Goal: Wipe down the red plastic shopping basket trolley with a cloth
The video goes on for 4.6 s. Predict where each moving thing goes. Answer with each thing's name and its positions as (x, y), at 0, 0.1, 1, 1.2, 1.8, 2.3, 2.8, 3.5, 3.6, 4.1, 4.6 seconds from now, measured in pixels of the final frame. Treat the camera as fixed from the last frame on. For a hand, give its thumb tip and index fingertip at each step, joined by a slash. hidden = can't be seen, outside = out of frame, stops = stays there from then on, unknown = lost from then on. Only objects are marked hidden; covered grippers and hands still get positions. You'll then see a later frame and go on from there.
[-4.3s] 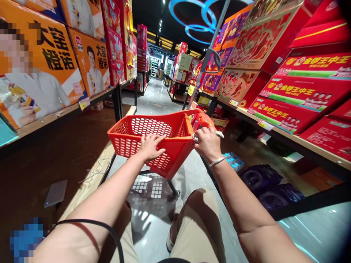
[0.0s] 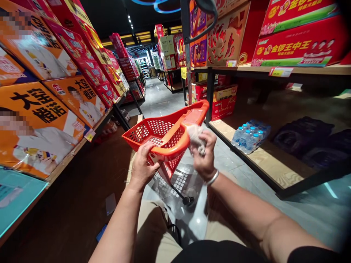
red plastic shopping trolley: (165, 137) (165, 137) (161, 144) (155, 146) (155, 145) (160, 144) (157, 144) (152, 145) (152, 145) (149, 148) (148, 149)
off-white cleaning cloth: (196, 137) (179, 158) (199, 118) (182, 132) (156, 134) (163, 140) (174, 133) (187, 124) (183, 123) (178, 130) (197, 131)
left hand: (159, 158)/(156, 145) (159, 158)/(155, 145) (155, 172)/(140, 141) (164, 164)/(161, 146) (162, 155)/(154, 136) (156, 149)/(148, 134) (147, 152)/(141, 137) (156, 150)/(151, 137) (156, 149)/(151, 137) (154, 151)/(149, 139) (145, 154)/(141, 141)
right hand: (188, 155)/(190, 139) (178, 171)/(175, 162) (202, 122)/(198, 112) (189, 139)/(177, 131) (163, 139)/(152, 135) (174, 150)/(160, 146) unknown

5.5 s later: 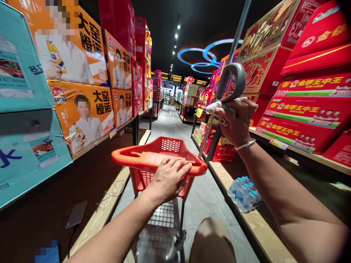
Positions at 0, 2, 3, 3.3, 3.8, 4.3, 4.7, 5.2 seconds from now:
red plastic shopping trolley: (163, 167) (167, 163) (167, 155) (168, 159) (163, 164) (162, 167) (165, 169) (173, 169)
off-white cleaning cloth: (218, 112) (209, 84) (180, 167) (182, 161) (178, 154) (175, 157) (175, 161) (177, 168)
left hand: (186, 179)/(191, 165) (188, 170)/(193, 162) (175, 162)/(174, 161) (167, 165)/(165, 163) (156, 165)/(152, 164) (149, 164)/(151, 163) (160, 165)/(151, 166) (150, 160)/(147, 157)
right hand: (219, 114)/(216, 110) (187, 104)/(187, 108) (178, 173)/(180, 165) (179, 166)/(180, 158) (178, 157)/(174, 154) (176, 159)/(174, 159) (176, 163)/(174, 162) (174, 171)/(171, 166)

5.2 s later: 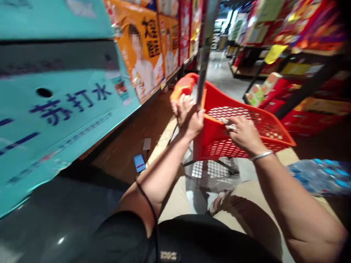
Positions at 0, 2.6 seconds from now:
off-white cleaning cloth: (230, 126) (193, 122)
right hand: (226, 129)/(223, 123) (194, 124)/(190, 122)

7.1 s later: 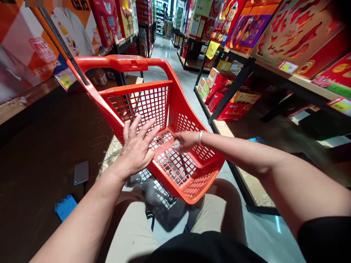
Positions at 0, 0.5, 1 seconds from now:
red plastic shopping trolley: (165, 135) (157, 134) (157, 134)
off-white cleaning cloth: (176, 145) (161, 135) (161, 133)
right hand: (180, 150)/(178, 144) (153, 143)/(156, 135) (160, 143)/(157, 135)

